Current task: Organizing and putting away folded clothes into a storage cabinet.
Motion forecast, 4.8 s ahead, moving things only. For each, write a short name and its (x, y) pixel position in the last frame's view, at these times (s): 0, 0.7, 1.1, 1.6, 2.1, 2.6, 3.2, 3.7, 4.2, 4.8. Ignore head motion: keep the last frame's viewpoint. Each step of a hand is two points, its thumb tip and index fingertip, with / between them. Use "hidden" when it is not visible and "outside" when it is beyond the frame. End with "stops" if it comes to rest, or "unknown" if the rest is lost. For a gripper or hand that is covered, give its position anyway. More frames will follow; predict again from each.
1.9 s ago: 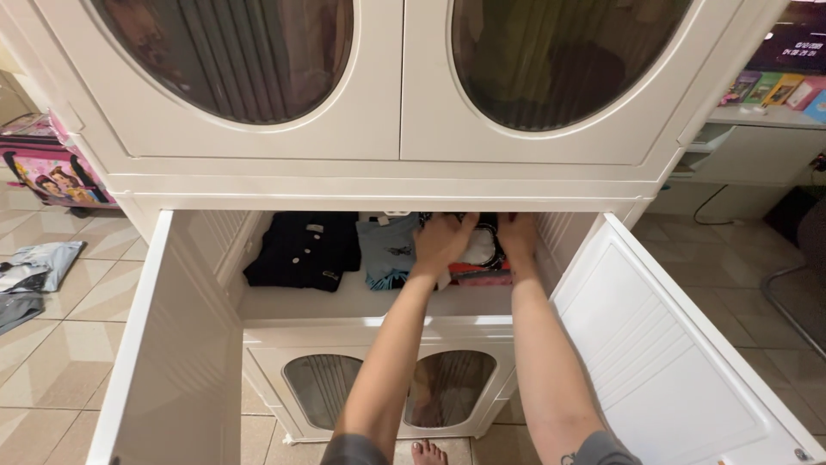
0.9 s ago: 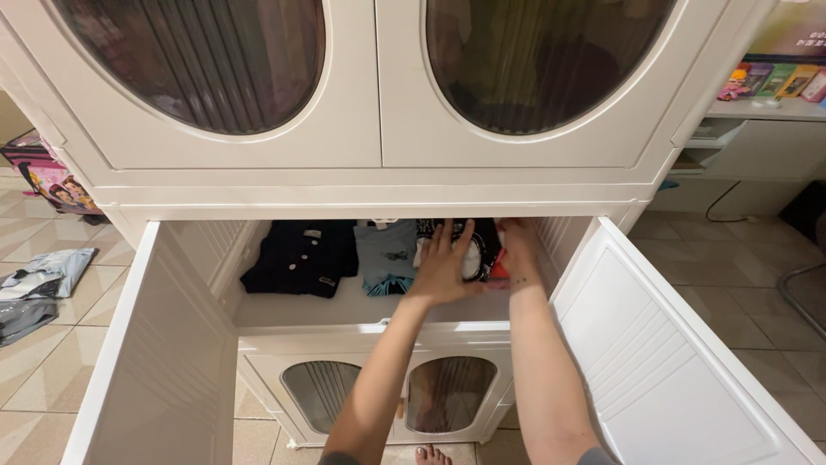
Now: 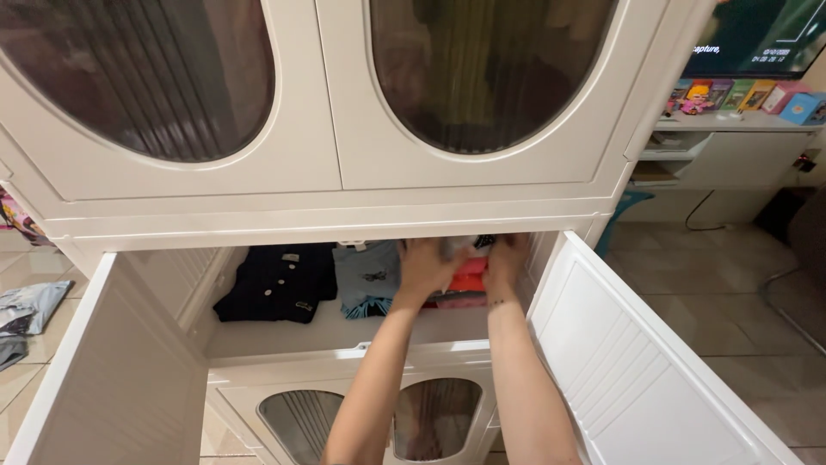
black and white patterned garment: (470, 244) (450, 240) (462, 233) (479, 223) stops
stack of folded red, pink and purple clothes: (467, 279) (443, 270) (446, 261) (470, 259) (475, 253) (475, 254) (472, 256) (471, 244) stops
left hand: (469, 251)/(450, 217) (440, 226)/(422, 216) (426, 222)/(425, 217) (443, 250)/(452, 225) (447, 248)/(459, 223) (447, 241)/(463, 218) (449, 273)/(448, 223) outside/(346, 461) outside unknown
right hand: (492, 239)/(504, 216) (461, 237)/(469, 217) (457, 253)/(475, 228) (462, 294)/(466, 267) (460, 292)/(465, 260) (469, 284)/(483, 265) (457, 295)/(463, 273) outside outside unknown

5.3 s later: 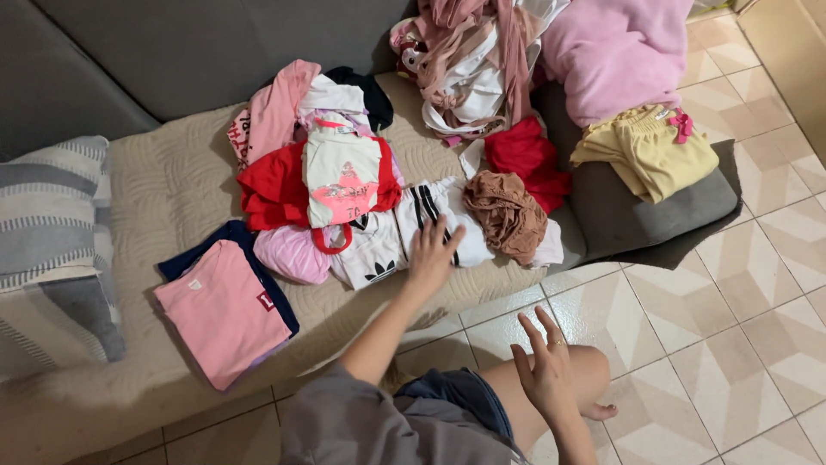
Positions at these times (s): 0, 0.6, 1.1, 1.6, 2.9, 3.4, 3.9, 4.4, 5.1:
white shorts with black stripes: (441, 220) (437, 202) (550, 326) outside outside outside outside stops
white Adidas logo shirt: (369, 251) (369, 251) (369, 251) (369, 251) (369, 251) (369, 251) (369, 251) (369, 251) (386, 225)
left hand: (450, 262)/(463, 225) (420, 213)/(417, 189) (508, 366)/(548, 348) (644, 447)/(654, 408) outside outside outside (588, 373)/(612, 357) (389, 230)/(388, 219)
right hand: (516, 347)/(523, 317) (509, 343)/(517, 314) (570, 342)/(568, 324) outside outside outside outside (682, 440)/(733, 431) (570, 344)/(591, 312)

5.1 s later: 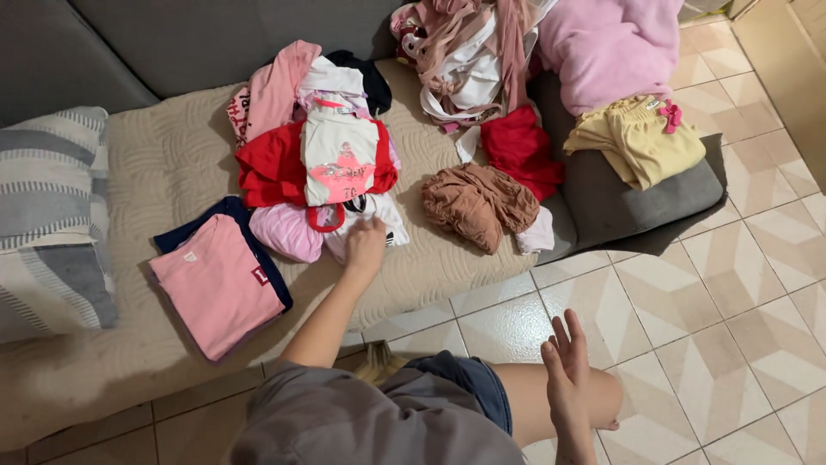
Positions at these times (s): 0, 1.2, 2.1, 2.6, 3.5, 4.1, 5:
white Adidas logo shirt: (366, 225) outside outside outside hidden hidden hidden
pink and cream striped cartoon shirt: (409, 31) (409, 31) (409, 31) (409, 31) (409, 31) (409, 31) (453, 61)
left hand: (372, 230)/(372, 219) outside outside outside (577, 241)/(594, 220) (458, 85)/(441, 70) (454, 86)/(442, 72)
right hand: (547, 345)/(569, 312) outside outside outside (635, 382)/(651, 350) (625, 356)/(640, 331) (600, 313)/(607, 289)

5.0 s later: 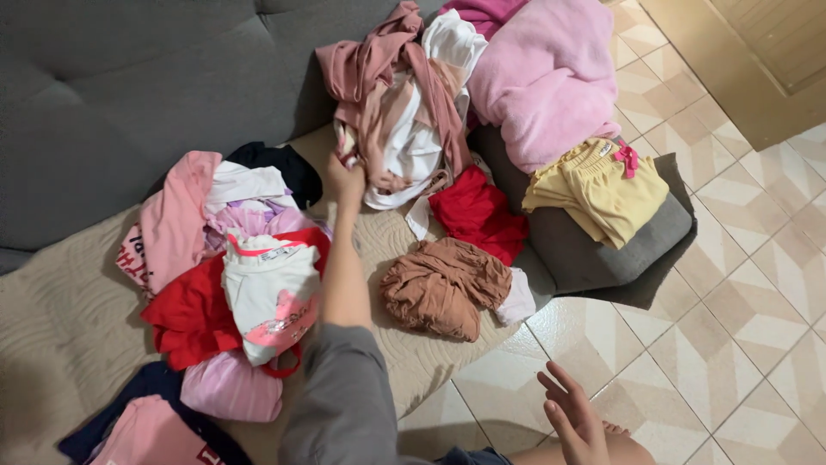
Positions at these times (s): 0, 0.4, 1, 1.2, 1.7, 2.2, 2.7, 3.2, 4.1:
pink and cream striped cartoon shirt: (346, 142) (390, 245) (623, 420) (621, 461) outside outside outside outside outside
left hand: (361, 157)/(345, 144) (381, 251)/(369, 236) (571, 393)/(560, 330) (603, 406)/(607, 317) outside outside/(614, 455) outside outside/(589, 455) outside
right hand: (549, 401)/(554, 366) (553, 409)/(555, 372) (591, 419)/(591, 381) outside/(599, 434) outside outside outside outside outside

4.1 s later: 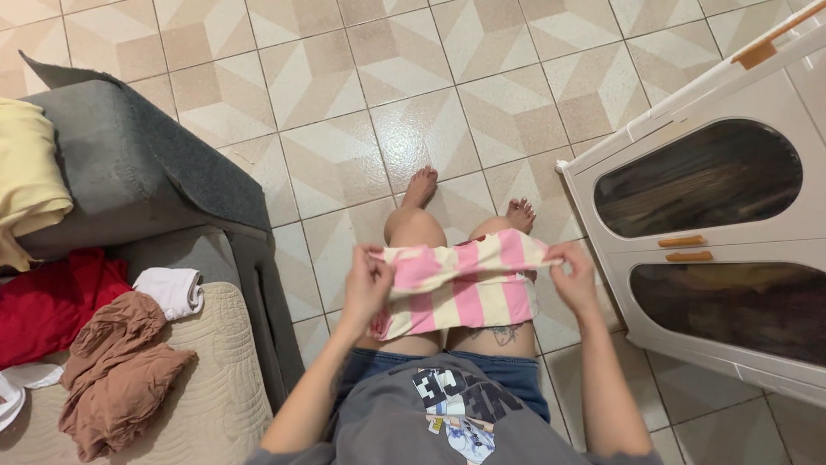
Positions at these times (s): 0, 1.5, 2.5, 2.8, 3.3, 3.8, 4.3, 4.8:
pink and cream striped cartoon shirt: (460, 282) (534, 309) outside outside outside outside outside hidden
left hand: (392, 265)/(380, 251) (521, 300)/(514, 261) outside outside outside outside outside (551, 322)/(549, 277)
right hand: (553, 264)/(547, 257) (554, 312)/(588, 272) outside outside outside outside outside (593, 313)/(629, 267)

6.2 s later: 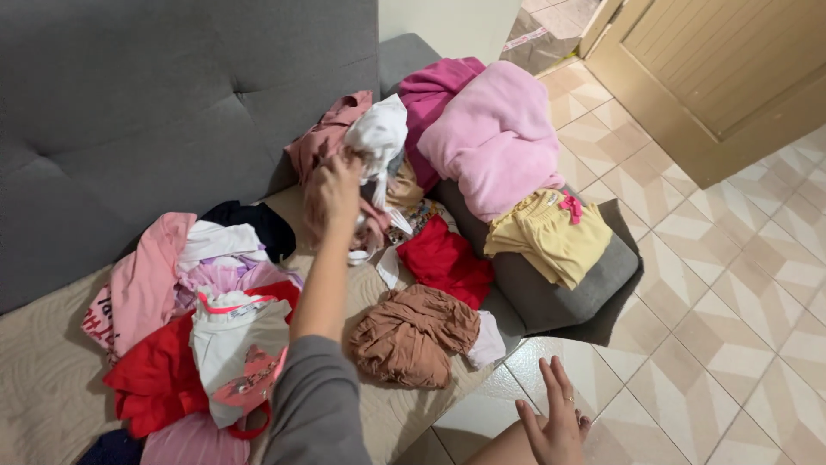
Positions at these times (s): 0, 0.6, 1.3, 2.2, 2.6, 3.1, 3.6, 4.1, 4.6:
bundle of dusty pink and white clothes: (351, 161) (252, 242) (256, 233) (256, 233) (256, 233) (256, 233) hidden hidden hidden
gray shorts: hidden (296, 186) (369, 199) (512, 413) (534, 458) outside outside outside outside
gray shirt with cartoon print: hidden hidden (290, 183) (290, 182) (308, 145) outside outside outside outside
left hand: (343, 173)/(350, 158) (338, 251)/(337, 235) (363, 220)/(365, 211) (302, 192)/(292, 175) (315, 168)/(308, 150) (620, 434)/(645, 445) outside outside outside
right hand: (519, 402)/(544, 359) (483, 403)/(501, 358) (491, 404)/(509, 360) (532, 429)/(540, 399) outside/(569, 459) outside outside outside outside

